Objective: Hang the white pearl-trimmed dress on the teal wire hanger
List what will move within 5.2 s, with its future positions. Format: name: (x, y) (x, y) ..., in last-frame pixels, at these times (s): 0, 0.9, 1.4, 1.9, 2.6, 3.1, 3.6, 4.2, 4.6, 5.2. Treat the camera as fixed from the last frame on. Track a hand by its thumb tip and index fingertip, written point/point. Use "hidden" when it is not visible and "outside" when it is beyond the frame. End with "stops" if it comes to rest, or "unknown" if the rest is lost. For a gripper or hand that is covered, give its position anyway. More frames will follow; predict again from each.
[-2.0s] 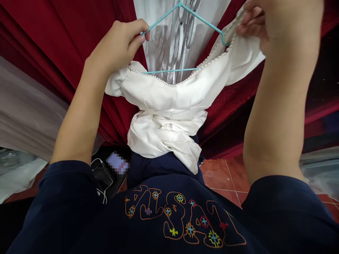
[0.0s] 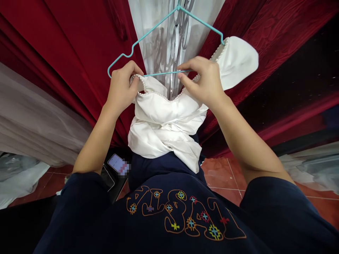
white pearl-trimmed dress: (168, 116) (170, 120) (170, 120) (167, 125) (167, 120) (166, 121) (172, 106) (166, 111) (164, 114) (163, 112)
left hand: (142, 79)/(145, 78) (141, 77)/(143, 78) (140, 78)/(142, 79) (126, 83)/(130, 83) (115, 45)/(123, 26) (137, 50)/(149, 43) (134, 49)/(144, 39) (134, 55)/(146, 40) (138, 61)/(135, 55) (98, 78)/(98, 73)
right hand: (181, 74)/(178, 71) (237, 72)/(236, 66) (241, 90)/(243, 83) (193, 75)/(192, 76) (201, 76)/(197, 76) (214, 78)/(212, 64) (285, 11)/outside (183, 77)/(178, 70) (175, 81)/(171, 78) (174, 81)/(168, 79)

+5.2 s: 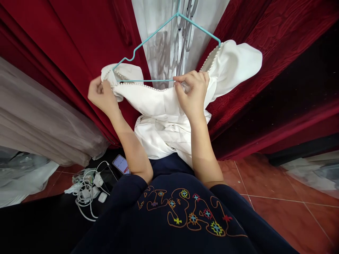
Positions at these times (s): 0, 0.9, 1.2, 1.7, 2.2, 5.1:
white pearl-trimmed dress: (167, 113) (168, 121) (170, 122) (172, 117) (172, 127) (172, 110)
teal wire hanger: (176, 49) (168, 44) (168, 43) (166, 47) (177, 46) (178, 45)
left hand: (105, 81)/(105, 76) (145, 75)/(153, 73) (147, 74)/(156, 76) (133, 72)/(142, 75) (140, 76)/(148, 78) (143, 46)/(163, 36)
right hand: (177, 82)/(171, 81) (178, 77)/(174, 77) (183, 73)/(182, 72) (235, 55)/(234, 51) (202, 78)/(204, 74) unknown

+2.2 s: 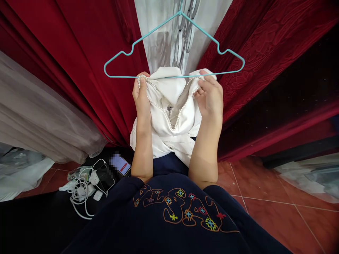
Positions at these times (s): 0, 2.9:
white pearl-trimmed dress: (171, 127) (171, 111)
left hand: (141, 76)/(148, 78) (144, 47)/(165, 38)

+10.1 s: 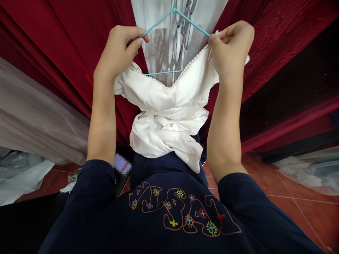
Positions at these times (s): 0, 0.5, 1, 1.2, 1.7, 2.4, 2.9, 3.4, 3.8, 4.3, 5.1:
white pearl-trimmed dress: (169, 109) (166, 112) (166, 113) (166, 114) (164, 116) (171, 116) (173, 119) (169, 127) (165, 124) (165, 122) (172, 122)
teal wire hanger: (175, 42) (174, 44) (174, 46) (176, 45) (172, 45) (171, 44) (174, 45) (187, 42) stops
left hand: (140, 42)/(152, 43) (128, 59)/(127, 53) (118, 86)/(121, 88) (121, 95)/(123, 95) (137, 83)/(132, 84) (146, 75)/(149, 79) (150, 77)/(152, 80) (159, 84)/(163, 80) (104, 95)/(107, 87) (117, 50)/(122, 36) (177, 79)/(186, 69)
right hand: (216, 39)/(225, 39) (173, 81)/(171, 74) (178, 81)/(173, 76) (180, 78)/(175, 77) (180, 78)/(173, 76) (216, 52)/(214, 46) unknown

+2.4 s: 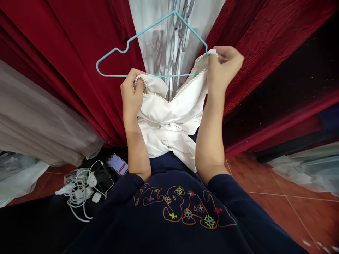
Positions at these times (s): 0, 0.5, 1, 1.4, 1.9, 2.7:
white pearl-trimmed dress: (169, 116) (171, 119) (168, 127) (164, 123) (164, 122) (170, 122)
teal wire hanger: (169, 46) (172, 47) (185, 45) stops
left hand: (145, 76)/(148, 80) (149, 77)/(151, 81) (157, 84)/(161, 81) (103, 95)/(105, 87) (116, 50)/(122, 37) (175, 80)/(184, 70)

